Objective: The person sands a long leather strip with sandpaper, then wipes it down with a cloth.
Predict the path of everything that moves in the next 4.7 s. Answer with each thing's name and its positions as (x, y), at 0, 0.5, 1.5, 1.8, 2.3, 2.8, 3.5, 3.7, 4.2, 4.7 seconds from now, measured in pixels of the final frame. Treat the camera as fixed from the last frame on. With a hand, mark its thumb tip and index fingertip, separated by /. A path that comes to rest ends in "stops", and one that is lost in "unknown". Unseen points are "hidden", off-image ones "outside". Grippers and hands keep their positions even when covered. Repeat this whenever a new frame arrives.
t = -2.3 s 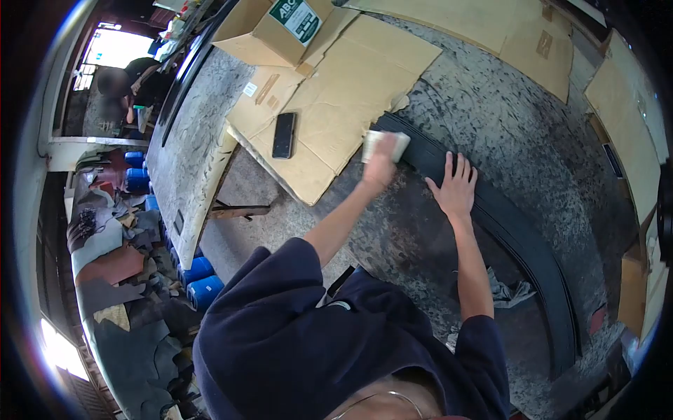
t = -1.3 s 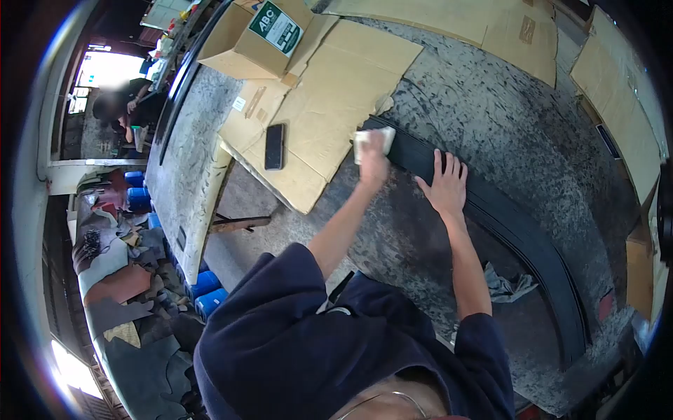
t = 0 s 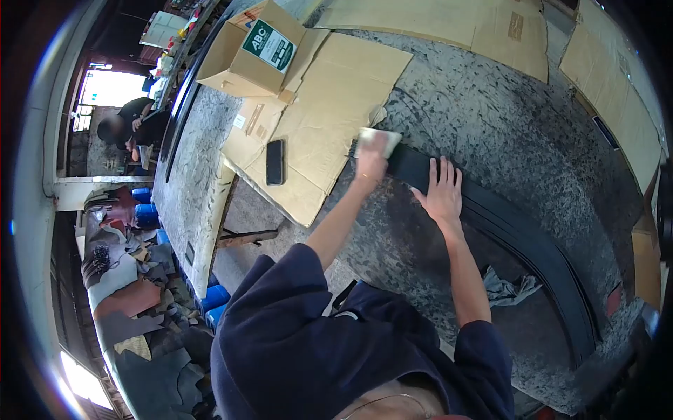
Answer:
white-backed sandpaper piece: (377, 143) (362, 154) (359, 154) (374, 149) (376, 157) (352, 177) (377, 220) stops
bundle of long black leather strips: (505, 219) (505, 219) (505, 219) (505, 219) (505, 219) (505, 219) (502, 217) (506, 219) (503, 213) (494, 210)
left hand: (379, 155)/(382, 134) (360, 166)/(368, 147) (373, 178)/(377, 154) (379, 163)/(386, 148) (372, 170)/(379, 150) (360, 194)/(356, 172) (422, 204)/(414, 171) (427, 199)/(422, 165) (424, 197)/(415, 160) (360, 161)/(346, 144)
right hand: (415, 188)/(435, 159) (415, 189)/(434, 161) (414, 188)/(436, 159) (415, 186)/(437, 158) (416, 189)/(437, 162) (417, 189)/(439, 160) (429, 206)/(448, 177) (428, 205)/(448, 176) (431, 195)/(455, 167) (436, 197)/(451, 169)

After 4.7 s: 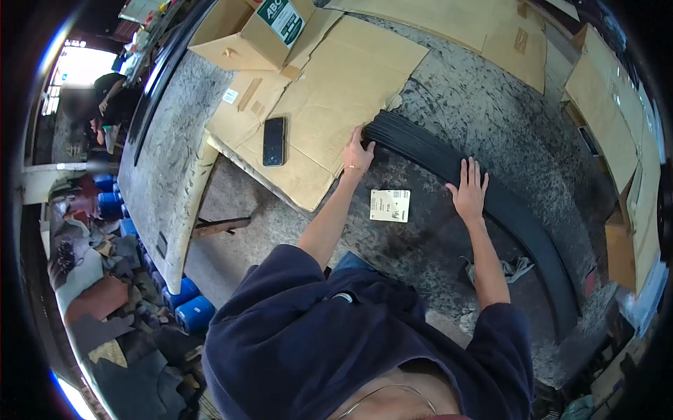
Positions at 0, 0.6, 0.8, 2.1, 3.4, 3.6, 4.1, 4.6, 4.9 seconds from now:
bundle of long black leather strips: (494, 198) (490, 190) (490, 190) (496, 200) (498, 212) (487, 224) (492, 220) (495, 221) (508, 233)
gray cloth: (509, 271) (509, 271) (509, 271) (509, 271) (509, 271) (509, 271) (509, 271) (483, 279) (434, 269)
left hand: (374, 145)/(359, 127) (390, 128)/(379, 107) (387, 138)/(375, 114) (402, 167)/(411, 125) (397, 182)/(406, 143) (409, 190)/(421, 151) (417, 187)/(426, 151) stops
right hand: (448, 184)/(465, 160) (444, 186)/(464, 151) (446, 185)/(463, 151) (429, 181)/(455, 151) (553, 300)/(568, 274) (557, 313)/(572, 287) (528, 253)/(545, 236) (480, 272)/(490, 271) (457, 251)/(473, 242)

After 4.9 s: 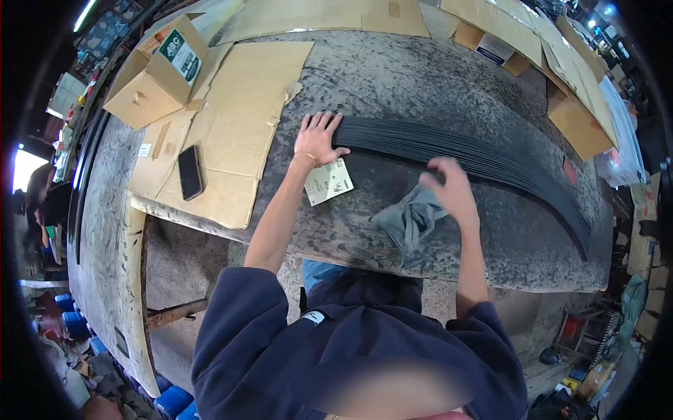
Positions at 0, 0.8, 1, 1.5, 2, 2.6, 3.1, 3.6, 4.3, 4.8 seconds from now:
bundle of long black leather strips: (465, 153) (463, 152) (465, 156) (460, 154) (453, 152) (455, 152) (451, 151) (448, 148) (447, 149) (455, 153)
left hand: (348, 151)/(339, 113) (353, 147)/(336, 110) (353, 148)/(336, 111) (353, 147)/(336, 111) (388, 143)/(376, 115) (323, 122)/(305, 107) (328, 127)/(309, 107) (330, 127)/(310, 106) (351, 126)/(337, 105) (376, 137)/(370, 114)
right hand: (423, 180)/(434, 164) (411, 138)/(429, 119) (412, 139)/(428, 124) (393, 146)/(414, 119) (388, 146)/(408, 118) (388, 147)/(409, 118) (382, 154)/(405, 118) (373, 150)/(393, 114) stops

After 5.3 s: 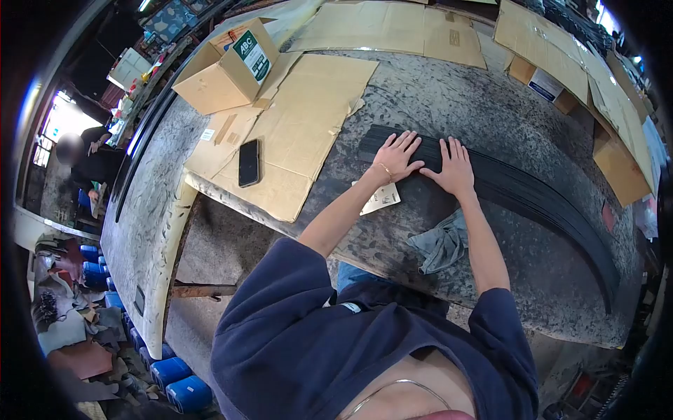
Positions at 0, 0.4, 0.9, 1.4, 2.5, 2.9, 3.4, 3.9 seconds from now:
white-backed sandpaper piece: (379, 196) (379, 196) (387, 159) (414, 163) (370, 138) (416, 151) (369, 132) (400, 140)
bundle of long black leather strips: (498, 183) (500, 183) (508, 186) (502, 182) (501, 181) (504, 182) (494, 180) (485, 173)
left hand: (422, 163)/(418, 138) (400, 170)/(389, 139) (397, 182)/(404, 158) (412, 174)/(419, 157) (390, 161)/(393, 143) (407, 159)/(411, 144) (373, 144)/(376, 130) (401, 155)/(406, 140)

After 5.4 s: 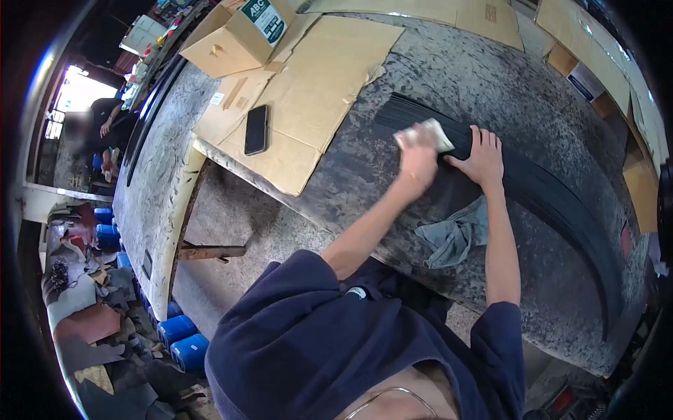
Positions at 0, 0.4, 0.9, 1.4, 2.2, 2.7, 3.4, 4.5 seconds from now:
white-backed sandpaper piece: (425, 136) (387, 117) (402, 122) (331, 120) stops
bundle of long black leather strips: (516, 178) (517, 179) (520, 179) (522, 188) (528, 186) (537, 190) (534, 185) (520, 183)
gray cloth: (453, 234) (453, 234) (453, 234) (453, 234) (453, 234) (475, 209) (497, 170) (414, 130)
left hand: (425, 154)/(429, 132) (401, 139)/(402, 118) (402, 140)/(397, 119) (444, 144)/(436, 112) (473, 206)/(473, 169) (493, 192)/(491, 184) (498, 168)/(500, 145) (423, 141)/(427, 127)
right hand: (447, 157)/(476, 125) (447, 158)/(476, 127) (447, 158)/(477, 126) (446, 161)/(475, 130) (464, 168)/(484, 134) (500, 170)/(516, 152) (505, 171)/(518, 156) (500, 167)/(516, 151)

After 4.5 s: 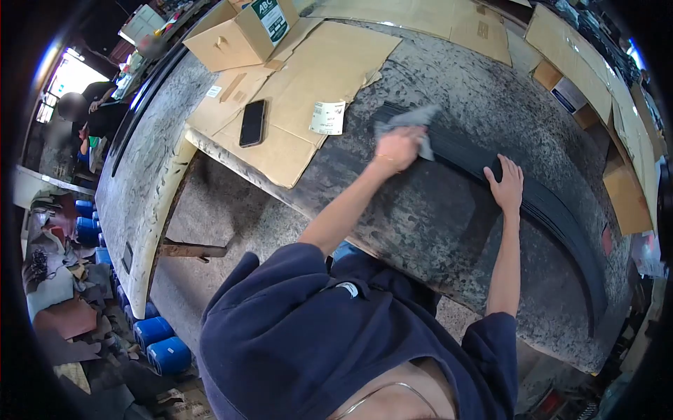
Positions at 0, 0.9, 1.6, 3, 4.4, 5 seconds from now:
bundle of long black leather strips: (505, 183) (487, 171) (477, 161) (503, 178) stops
gray cloth: (407, 131) (401, 121) (374, 109) (365, 96) (402, 191) (402, 191)
left hand: (415, 140)/(419, 128) (411, 134)/(412, 118) (392, 113)/(385, 102) (387, 102)/(380, 92) (392, 182)/(392, 169) (401, 124)/(401, 109)
right hand: (486, 167)/(501, 154) (487, 168)/(501, 155) (489, 167)/(501, 155) (488, 167)/(502, 156) (443, 165)/(468, 136) (447, 166)/(468, 136)

